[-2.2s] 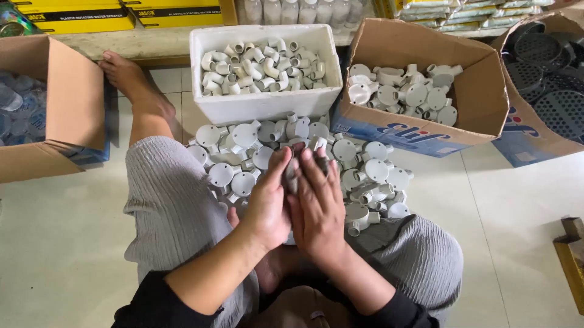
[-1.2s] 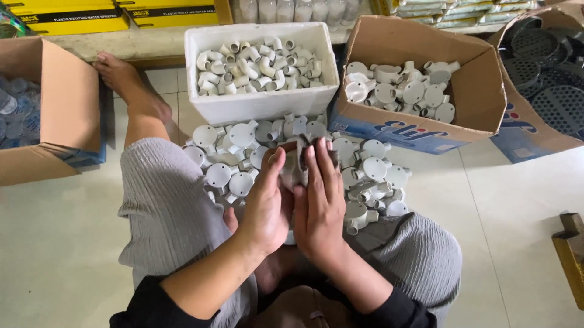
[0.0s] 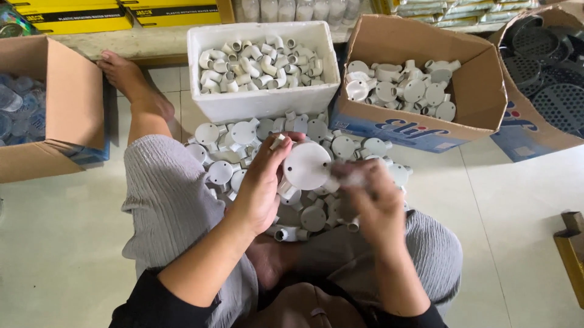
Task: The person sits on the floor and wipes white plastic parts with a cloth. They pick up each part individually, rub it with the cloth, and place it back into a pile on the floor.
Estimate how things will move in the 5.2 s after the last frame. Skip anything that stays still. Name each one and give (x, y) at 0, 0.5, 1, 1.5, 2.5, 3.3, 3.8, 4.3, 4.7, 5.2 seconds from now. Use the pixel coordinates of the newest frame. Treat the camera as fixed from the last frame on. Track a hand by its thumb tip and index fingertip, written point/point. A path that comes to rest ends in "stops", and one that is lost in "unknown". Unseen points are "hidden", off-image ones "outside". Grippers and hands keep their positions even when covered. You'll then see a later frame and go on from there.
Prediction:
grey wiping cloth: (351, 175) (317, 148) (304, 149) (329, 178) (351, 210) (365, 168) (291, 151) (323, 172) (302, 223) (322, 178)
round white plastic junction box: (307, 166) (301, 167) (297, 168) (278, 158) (437, 82) stops
round white plastic junction box: hidden hidden hidden hidden hidden (299, 173) (283, 158) (286, 155) (283, 170) (299, 166)
left hand: (284, 138)/(297, 137) (297, 143)/(313, 140) (288, 147)/(298, 149) (234, 142)/(257, 137) (272, 131)/(287, 131) (277, 140)/(302, 142) (275, 121)/(311, 122) (245, 128)/(283, 121) (245, 126)/(293, 138) (302, 152)/(309, 148)
right hand: (339, 187)/(341, 170) (325, 159)/(330, 131) (312, 165)/(311, 137) (320, 178)/(324, 199) (334, 221)/(357, 201) (367, 168)/(373, 161) (289, 179)/(291, 142) (326, 197)/(333, 167) (300, 192)/(272, 212) (303, 197)/(315, 177)

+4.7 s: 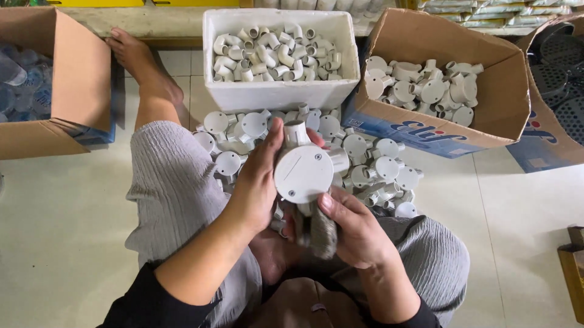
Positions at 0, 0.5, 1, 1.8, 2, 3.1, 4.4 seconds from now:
grey wiping cloth: (320, 230) (340, 183) (323, 167) (324, 156) (320, 164) (359, 187) (304, 180)
round white plastic junction box: (304, 173) (320, 170) (312, 170) (314, 165) (312, 165) (329, 154) (287, 162)
left hand: (269, 125)/(316, 140) (327, 156)/(329, 150) (308, 135)/(344, 140) (307, 147)/(326, 157) (306, 149)/(314, 166) (314, 136)/(319, 127) (285, 149)/(265, 137)
right hand: (321, 198)/(289, 215) (319, 201)/(332, 181) (319, 199)/(315, 154) (325, 165)/(324, 164) (329, 165)/(326, 173) (341, 182)/(357, 182) (321, 172)/(305, 161)

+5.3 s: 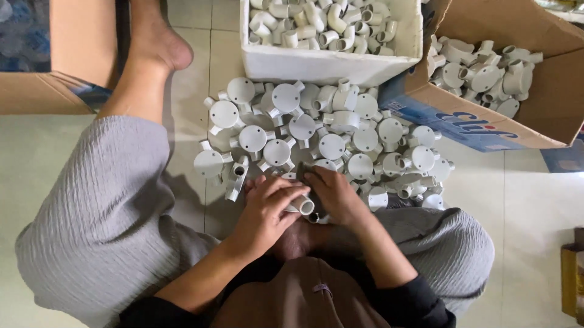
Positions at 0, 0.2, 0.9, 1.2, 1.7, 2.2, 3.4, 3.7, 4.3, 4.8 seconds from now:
grey wiping cloth: (312, 182) (317, 177) (320, 188) (326, 197) (324, 197) (476, 149) (367, 179) (360, 185) (345, 186) (342, 191)
round white plastic junction box: (297, 199) (294, 184) (300, 189) (299, 189) (308, 221) (473, 97) (462, 46) stops
round white plastic junction box: hidden hidden hidden hidden hidden hidden (290, 173) (286, 180) (312, 222) (296, 224)
left hand: (300, 213)/(307, 189) (307, 201)/(297, 170) (310, 211)/(301, 191) (285, 197)/(280, 186) (321, 247)/(302, 224) (262, 146)/(237, 136) (285, 160)/(286, 153) (288, 172)/(286, 162) (329, 230)/(329, 205) (301, 215)/(315, 191)
right hand: (306, 176)/(308, 188) (307, 169)/(306, 174) (323, 183)/(320, 180) (322, 192)/(310, 196) (324, 209)/(334, 212) (500, 116)/(487, 125) (386, 172)/(363, 164) (387, 172)/(342, 159) (373, 188)/(358, 174) (374, 188)/(377, 175)

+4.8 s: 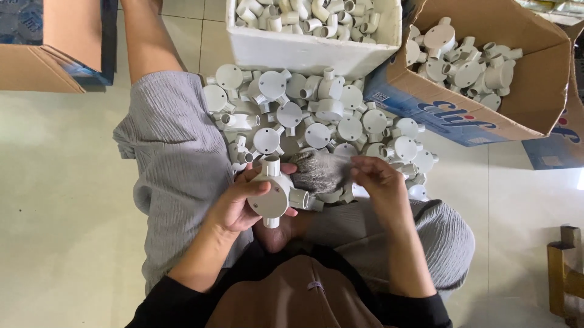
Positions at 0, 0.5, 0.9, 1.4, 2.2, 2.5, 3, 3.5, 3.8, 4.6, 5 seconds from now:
grey wiping cloth: (321, 173) (336, 173) (294, 170) (323, 156) (275, 181) (301, 168) (305, 168) (298, 193) (293, 182) (319, 180) (305, 176)
round white plastic junction box: (269, 196) (280, 180) (284, 182) (303, 191) (290, 177) (292, 188) (293, 188) (279, 173) (293, 173) (289, 177) (298, 172)
left hand: (273, 186)/(290, 166) (281, 169)/(287, 161) (287, 148)/(296, 154) (284, 162)/(295, 159) (268, 155)/(284, 156) (287, 158)/(299, 153) (287, 149)/(298, 152) (255, 143)/(280, 150) (276, 150)/(284, 152) (264, 148)/(283, 149) (295, 148)/(280, 158)
right hand: (352, 170)/(355, 158) (343, 163)/(340, 163) (289, 187)/(292, 163) (334, 154)/(321, 154) (272, 212)/(264, 187) (301, 185)/(298, 157) (303, 185)/(302, 156) (302, 217)/(286, 204) (306, 206)/(307, 175) (318, 189)/(313, 168) (299, 197)/(299, 171)

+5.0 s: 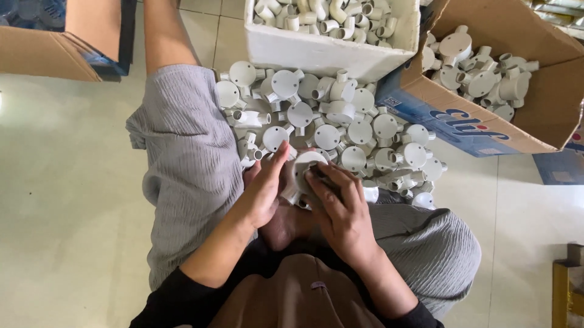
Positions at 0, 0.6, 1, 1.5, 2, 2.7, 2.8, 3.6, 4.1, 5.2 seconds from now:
grey wiping cloth: (316, 178) (309, 160) (317, 173) (330, 180) (316, 177) (327, 220) (337, 233) (324, 168) (314, 197) (377, 171)
round white plastic junction box: (308, 173) (309, 169) (311, 178) (303, 174) (312, 187) (308, 194) (315, 201) (312, 194) (306, 173) (363, 186)
left hand: (307, 150)/(290, 158) (304, 147)/(282, 142) (299, 155)/(305, 145) (271, 153)/(282, 164) (311, 186)/(303, 182) (261, 194)/(285, 175) (272, 180)/(295, 173) (304, 161)/(311, 171) (300, 182)/(285, 157) (346, 201)/(328, 181)
right hand: (308, 198)/(310, 173) (295, 209)/(295, 172) (318, 184)/(321, 154) (330, 187)/(326, 170) (327, 175)/(308, 164) (318, 181)/(309, 184) (328, 197)/(317, 201) (341, 206)/(316, 162) (301, 197)/(307, 186) (391, 163)/(378, 154)

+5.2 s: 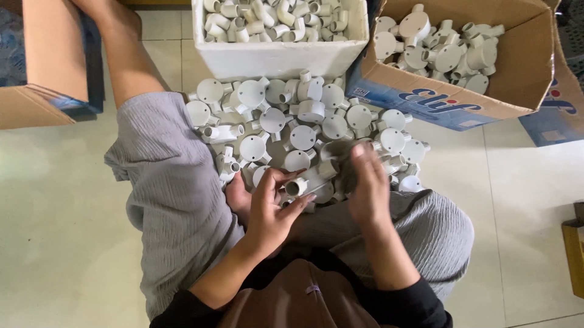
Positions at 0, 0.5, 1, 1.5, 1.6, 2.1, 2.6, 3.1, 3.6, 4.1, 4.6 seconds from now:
grey wiping cloth: (343, 162) (331, 171) (404, 138) (376, 155) (364, 162) (299, 165) (288, 172) (298, 187) (316, 175) (307, 184) (290, 167)
round white plastic junction box: (312, 180) (298, 173) (388, 103) (408, 64) stops
round white plastic junction box: (300, 204) (300, 204) (300, 203) (303, 188) (299, 179) (292, 186) (287, 181) (272, 165) (298, 182) (290, 165) (287, 179)
left hand: (315, 197)/(295, 180) (298, 191)/(292, 180) (304, 204)/(293, 175) (289, 178)/(287, 178) (278, 166)/(282, 171) (268, 161)/(283, 158) (271, 155)/(289, 151) (235, 140)/(278, 139) (281, 155)/(289, 153) (261, 143)/(278, 152) (279, 150)/(301, 144)
right hand: (353, 152)/(342, 145) (315, 168)/(329, 151) (412, 112)/(407, 119) (399, 137)/(375, 135) (390, 147)/(363, 141) (298, 179)/(296, 151) (285, 192)/(282, 163) (302, 211)/(287, 193) (320, 163)/(307, 144) (296, 190)/(307, 165) (291, 191)/(287, 156)

